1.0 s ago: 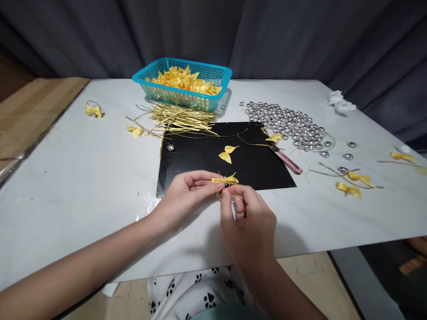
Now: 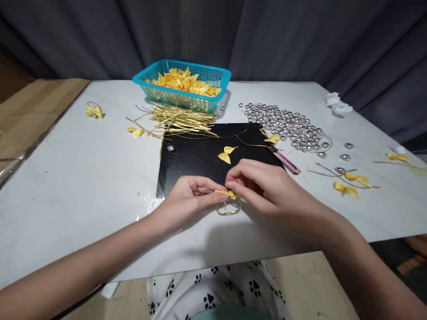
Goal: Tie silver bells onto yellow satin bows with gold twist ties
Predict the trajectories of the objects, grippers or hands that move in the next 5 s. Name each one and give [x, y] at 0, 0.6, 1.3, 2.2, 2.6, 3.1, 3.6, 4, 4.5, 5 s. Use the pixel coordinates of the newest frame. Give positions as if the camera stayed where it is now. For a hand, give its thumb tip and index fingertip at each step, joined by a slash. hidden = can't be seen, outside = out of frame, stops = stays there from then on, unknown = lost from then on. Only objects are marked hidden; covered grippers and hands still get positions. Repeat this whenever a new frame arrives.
yellow satin bow with gold twist tie and silver bell: [228, 195] [226, 190] [228, 187] [226, 187] [223, 190] [225, 187] [219, 184] [222, 183] [220, 183] [218, 182]
left hand: [233, 194]/[230, 193] [232, 191]/[228, 189] [229, 188]/[226, 186] [228, 187]/[225, 185] [228, 190]/[227, 190] [225, 186]/[225, 188] [224, 182]/[222, 183] [225, 183]/[222, 186] [222, 182]/[222, 183] [219, 182]/[218, 184]
right hand: [231, 184]/[231, 191] [235, 181]/[235, 190] [237, 210]/[222, 196] [233, 211]/[220, 204] [222, 183]/[222, 189] [220, 172]/[221, 176] [216, 175]/[215, 177] [217, 165]/[221, 167] [216, 159]/[219, 167] [219, 156]/[220, 159]

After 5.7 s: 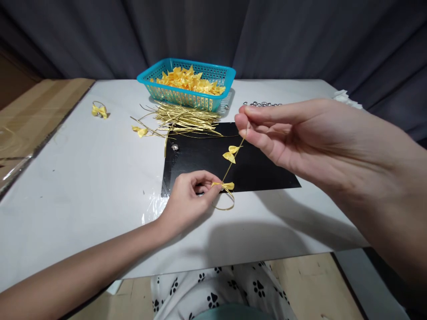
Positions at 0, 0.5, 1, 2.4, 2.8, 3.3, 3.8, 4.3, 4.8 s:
yellow satin bow with gold twist tie and silver bell: [223, 186] [223, 184] [221, 181] [238, 202] [240, 199] [239, 198] [237, 193] [216, 171] [213, 162]
left hand: [225, 185]/[224, 191] [222, 183]/[221, 188] [223, 180]/[221, 184] [241, 201]/[235, 209] [239, 200]/[234, 207] [241, 200]/[239, 200] [236, 193]/[237, 196] [215, 173]/[216, 174] [210, 161]/[210, 168]
right hand: [242, 114]/[242, 113] [239, 123]/[235, 108] unknown

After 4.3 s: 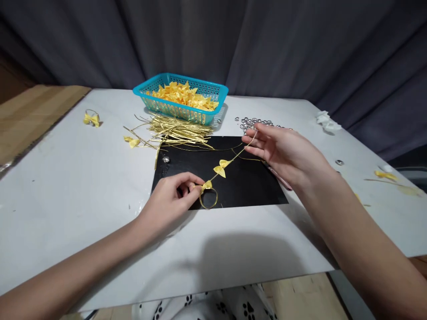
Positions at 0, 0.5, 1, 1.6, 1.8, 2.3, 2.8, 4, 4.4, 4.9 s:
yellow satin bow with gold twist tie and silver bell: [205, 187] [201, 178] [200, 176] [208, 188] [210, 189] [211, 193] [212, 193] [209, 190] [210, 192] [203, 184]
left hand: [203, 188]/[205, 189] [199, 176]/[199, 183] [197, 174]/[198, 177] [207, 193]/[209, 191] [208, 193]/[210, 192] [209, 195]/[212, 196] [211, 193]/[211, 201] [209, 188]/[209, 193] [211, 192]/[209, 193] [204, 183]/[203, 186]
right hand: [255, 126]/[252, 129] [232, 182]/[223, 184] [263, 190]/[258, 191] [216, 199]/[212, 204] [222, 199]/[213, 199] [210, 198]/[213, 207] [208, 199]/[210, 213] [207, 209]/[206, 221] [207, 212]/[206, 225] [212, 208]/[208, 215]

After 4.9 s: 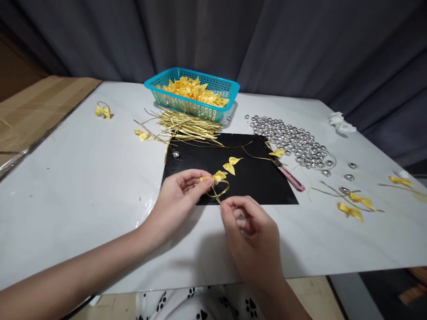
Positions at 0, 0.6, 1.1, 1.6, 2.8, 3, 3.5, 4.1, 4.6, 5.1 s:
yellow satin bow with gold twist tie and silver bell: [215, 180] [217, 183] [217, 182] [219, 184] [220, 190] [221, 193] [231, 201] [220, 188] stops
left hand: [217, 179]/[215, 182] [218, 182]/[217, 187] [220, 181]/[218, 185] [223, 187]/[221, 186] [225, 190]/[226, 192] [230, 194]/[231, 196] [234, 200]/[233, 199] [223, 188]/[224, 188] stops
right hand: [224, 204]/[219, 211] [229, 213]/[230, 222] [225, 199]/[227, 204] [216, 194]/[216, 208] [229, 193]/[229, 200] [228, 193]/[233, 199] [226, 186]/[230, 193] [224, 196]/[224, 195] [232, 203]/[225, 204] [215, 205]/[213, 199]

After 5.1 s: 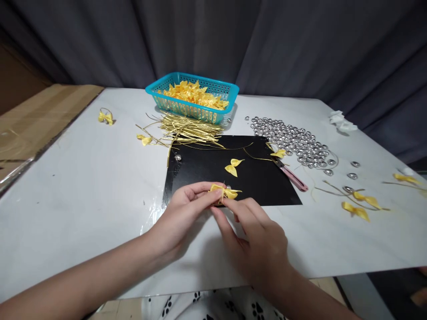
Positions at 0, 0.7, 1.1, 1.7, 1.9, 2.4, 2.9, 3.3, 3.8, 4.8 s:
yellow satin bow with gold twist tie and silver bell: [224, 191] [225, 190] [223, 191] [227, 199] [232, 208] [226, 197] [225, 193] [227, 193] [229, 195] [224, 188]
left hand: [226, 190]/[226, 190] [223, 192]/[227, 190] [226, 190]/[227, 191] [230, 198]/[230, 200] [236, 206]/[236, 207] [231, 195]/[230, 197] [228, 192]/[227, 192] [229, 191]/[228, 192] [227, 193]/[229, 191] [226, 187]/[225, 188]
right hand: [219, 208]/[217, 202] [229, 202]/[234, 222] [227, 202]/[234, 225] [237, 198]/[234, 206] [231, 190]/[231, 199] [238, 196]/[233, 204] [231, 213]/[229, 206] [228, 219]/[221, 206] [230, 216]/[223, 216] [235, 195]/[237, 193]

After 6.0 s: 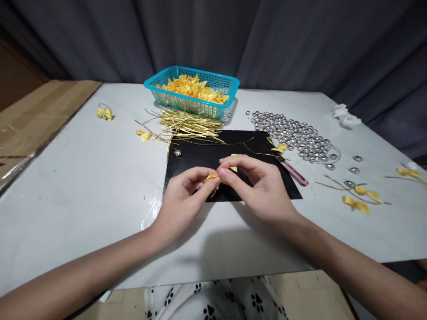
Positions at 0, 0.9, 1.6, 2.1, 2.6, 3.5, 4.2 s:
yellow satin bow with gold twist tie and silver bell: [215, 179] [222, 182] [220, 182] [219, 183] [217, 184] [244, 207] [244, 204]
left hand: [221, 178]/[222, 178] [220, 180]/[222, 181] [218, 180]/[220, 182] [218, 181]/[220, 183] [218, 180]/[219, 184] [242, 207]/[247, 202] [245, 204]/[246, 200]
right hand: [221, 171]/[221, 173] [224, 151]/[225, 157] [240, 123]/[242, 124] [240, 113]/[231, 112] [245, 110]/[232, 110] [265, 127]/[268, 124] [268, 129]/[269, 124]

